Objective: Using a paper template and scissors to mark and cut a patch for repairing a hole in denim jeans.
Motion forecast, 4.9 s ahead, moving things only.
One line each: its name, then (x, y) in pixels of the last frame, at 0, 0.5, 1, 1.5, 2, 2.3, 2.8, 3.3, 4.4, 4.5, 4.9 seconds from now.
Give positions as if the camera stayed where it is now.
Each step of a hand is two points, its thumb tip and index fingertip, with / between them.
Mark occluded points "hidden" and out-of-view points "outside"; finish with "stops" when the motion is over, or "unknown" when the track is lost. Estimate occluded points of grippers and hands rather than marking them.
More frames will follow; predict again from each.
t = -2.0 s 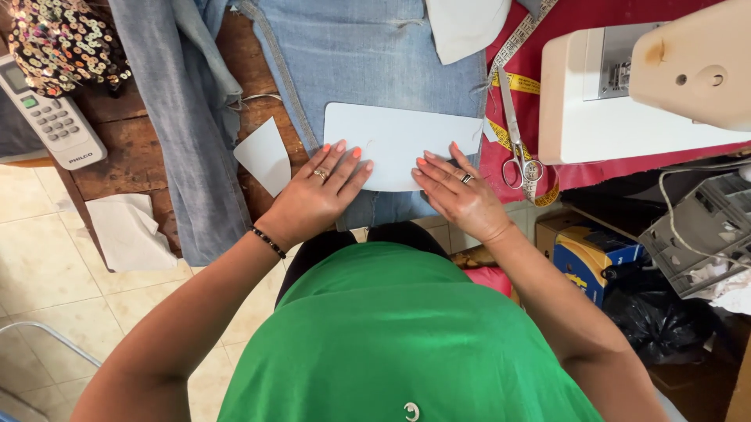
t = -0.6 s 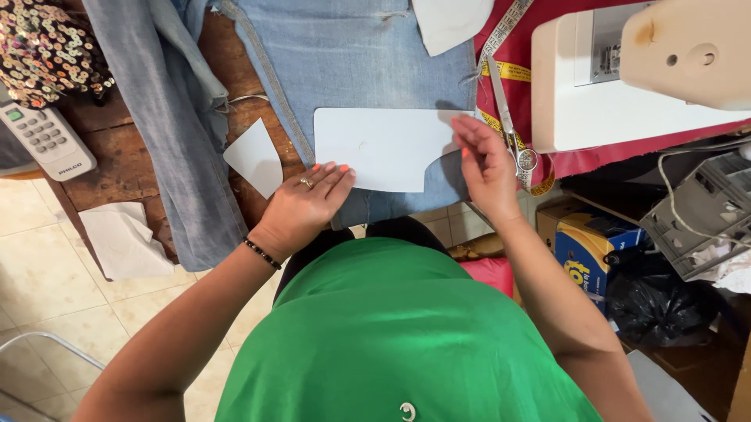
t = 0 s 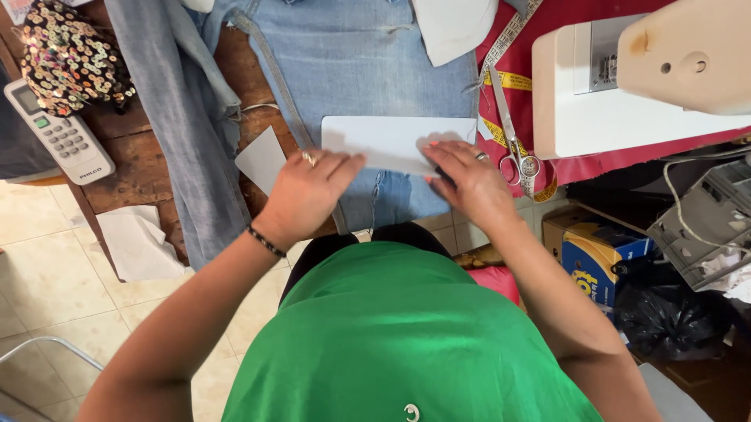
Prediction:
large white paper template: (397, 143) (392, 104) (385, 109) (387, 150) (384, 145) (385, 144) stops
left hand: (345, 165)/(357, 160) (325, 89)/(356, 72) (320, 113)/(332, 90) (336, 160)/(347, 153) (337, 156)/(347, 145) (336, 156)/(347, 146) (340, 157)/(353, 148) (344, 157)/(357, 148) (349, 187)/(352, 154) (355, 221)/(352, 153) (428, 191)/(431, 128)
right hand: (431, 176)/(423, 152) (441, 111)/(456, 109) (451, 108)/(438, 97) (438, 143)/(420, 135) (438, 135)/(418, 123) (443, 133)/(419, 122) (453, 142)/(433, 138) (453, 141)/(444, 137) (465, 143)/(448, 121) (447, 147)/(444, 124) (422, 165)/(431, 130)

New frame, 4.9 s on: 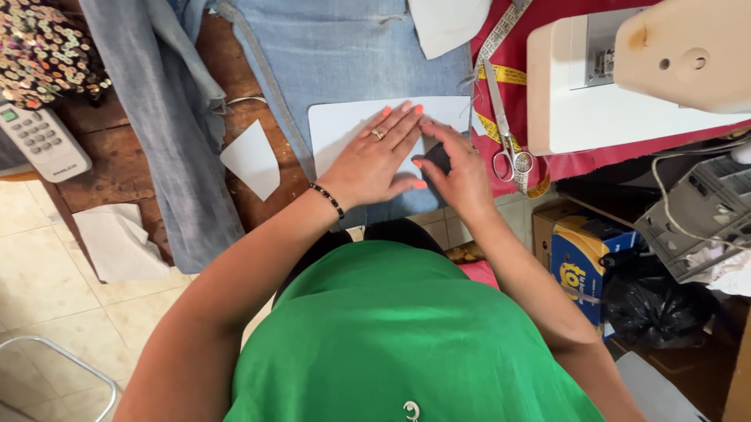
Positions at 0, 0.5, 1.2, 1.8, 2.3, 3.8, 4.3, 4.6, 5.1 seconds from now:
left hand: (421, 189)/(424, 124) (414, 151)/(433, 128) (410, 152)/(431, 127) (421, 169)/(435, 137) (423, 153)/(432, 129) (421, 151)/(434, 125) (424, 155)/(436, 131) (425, 164)/(435, 120) (424, 174)/(436, 128)
right hand: (415, 162)/(424, 126) (446, 180)/(434, 166) (441, 151)/(444, 138) (432, 173)/(430, 159) (436, 168)/(442, 146) (432, 169)/(443, 143) (447, 160)/(445, 144) (428, 166)/(437, 123) (450, 161)/(475, 119)

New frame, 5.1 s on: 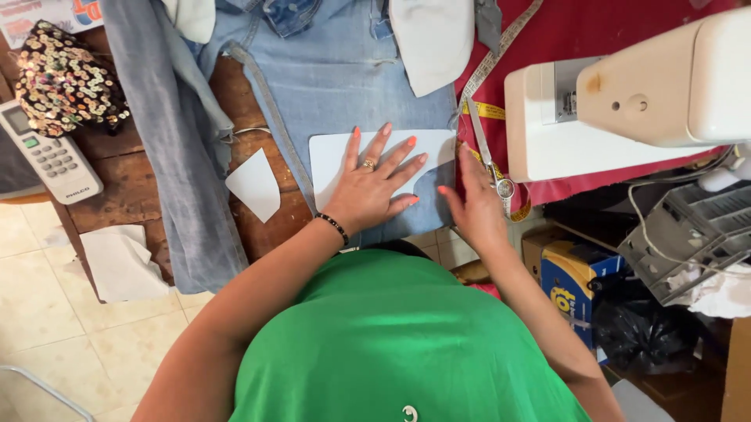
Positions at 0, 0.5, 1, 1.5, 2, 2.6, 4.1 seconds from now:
left hand: (415, 198)/(425, 157) (400, 197)/(400, 150) (349, 206)/(328, 143) (347, 203)/(327, 142) (351, 201)/(332, 139) (345, 201)/(329, 134) (258, 220)/(245, 201)
right hand: (438, 187)/(459, 149) (379, 192)/(403, 138) (371, 201)/(401, 136) (372, 193)/(402, 131) (389, 177)/(403, 128) outside (456, 195)/(453, 190)

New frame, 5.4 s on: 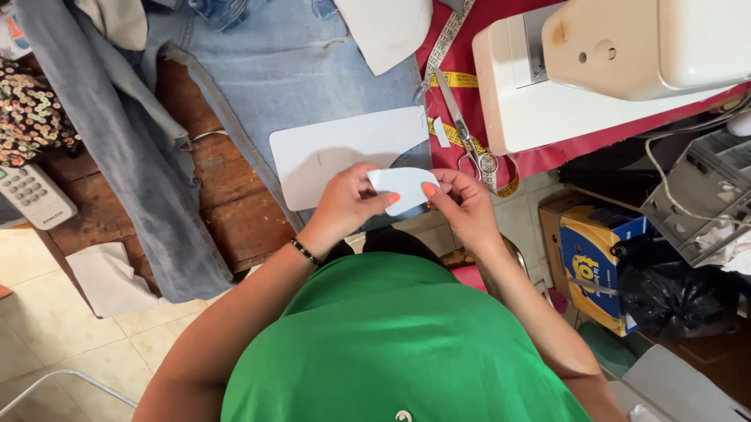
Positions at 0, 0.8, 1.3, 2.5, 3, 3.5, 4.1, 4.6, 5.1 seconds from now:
small curved white paper piece: (404, 188) (416, 177) (401, 182) (421, 175) (422, 176) (426, 177) (423, 174) (424, 179) (414, 173)
left hand: (395, 198)/(388, 177) (387, 199)/(384, 179) (388, 184)/(377, 168) (400, 191)/(392, 195) (382, 165)/(390, 147) (389, 199)/(397, 175) (386, 172)/(391, 168) (396, 195)/(407, 172) (377, 176)/(382, 173)
right hand: (426, 188)/(428, 174) (424, 174)/(431, 155) (421, 193)/(421, 187) (419, 185)/(422, 185) (426, 191)/(433, 184) (426, 183)/(434, 166) (441, 178)/(449, 174) (449, 181)/(457, 161) (427, 174)/(436, 163)

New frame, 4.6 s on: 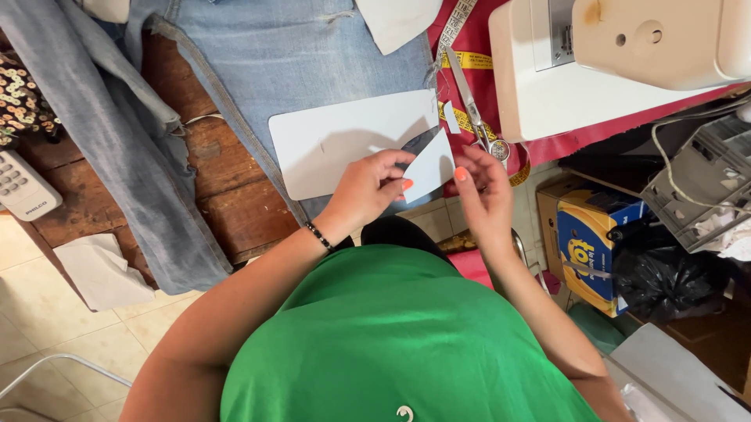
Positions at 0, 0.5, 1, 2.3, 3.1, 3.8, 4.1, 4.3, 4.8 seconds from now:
small curved white paper piece: (431, 166) (419, 159) (419, 156) (421, 157) (421, 156) (417, 152) stops
left hand: (404, 185)/(416, 160) (385, 165)/(390, 161) (386, 175)/(394, 172) (386, 177)/(395, 171) (384, 177)/(397, 170) (389, 181)/(388, 168) (388, 176)/(390, 169) (388, 175)/(395, 170) (386, 162)/(392, 161)
right hand: (461, 171)/(468, 149) (436, 162)/(444, 150) (428, 162)/(444, 138) (441, 152)/(455, 151) (442, 147)/(454, 148) (405, 183)/(402, 167) (407, 175)/(405, 163) stops

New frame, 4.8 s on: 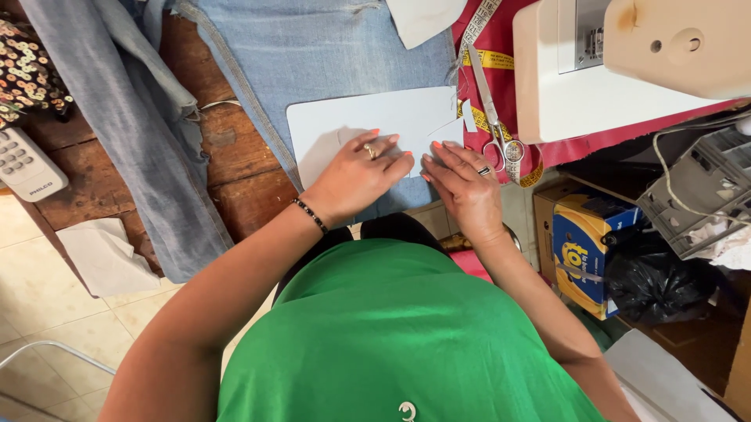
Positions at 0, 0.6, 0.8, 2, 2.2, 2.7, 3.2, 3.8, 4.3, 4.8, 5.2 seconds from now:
small curved white paper piece: (439, 147) (439, 150) (440, 149) (341, 109) (265, 147) (385, 146) (487, 143) (482, 141) (478, 157) (475, 151) (429, 149)
silver metal scissors: (493, 118) (493, 118) (493, 118) (495, 124) (495, 124) (529, 149) (491, 183) (489, 182) (494, 175) (490, 175) (498, 163)
left hand: (403, 157)/(409, 157) (401, 170)/(414, 162) (401, 172)/(415, 163) (324, 142)/(324, 129) (250, 177)/(255, 165) (364, 173)/(369, 163) (463, 159)/(467, 151) (461, 160)/(464, 150) (459, 171)/(469, 134) (458, 163)/(468, 128) (415, 168)/(409, 146)
right hand: (424, 170)/(423, 160) (461, 157)/(462, 142) (460, 152)/(468, 136) (498, 165)/(508, 144) (501, 168)/(518, 154) (502, 188)/(507, 177) (470, 216)/(465, 217) (464, 214)/(464, 223) (477, 202)/(468, 213) (470, 197)/(470, 214) (471, 189)/(477, 199)

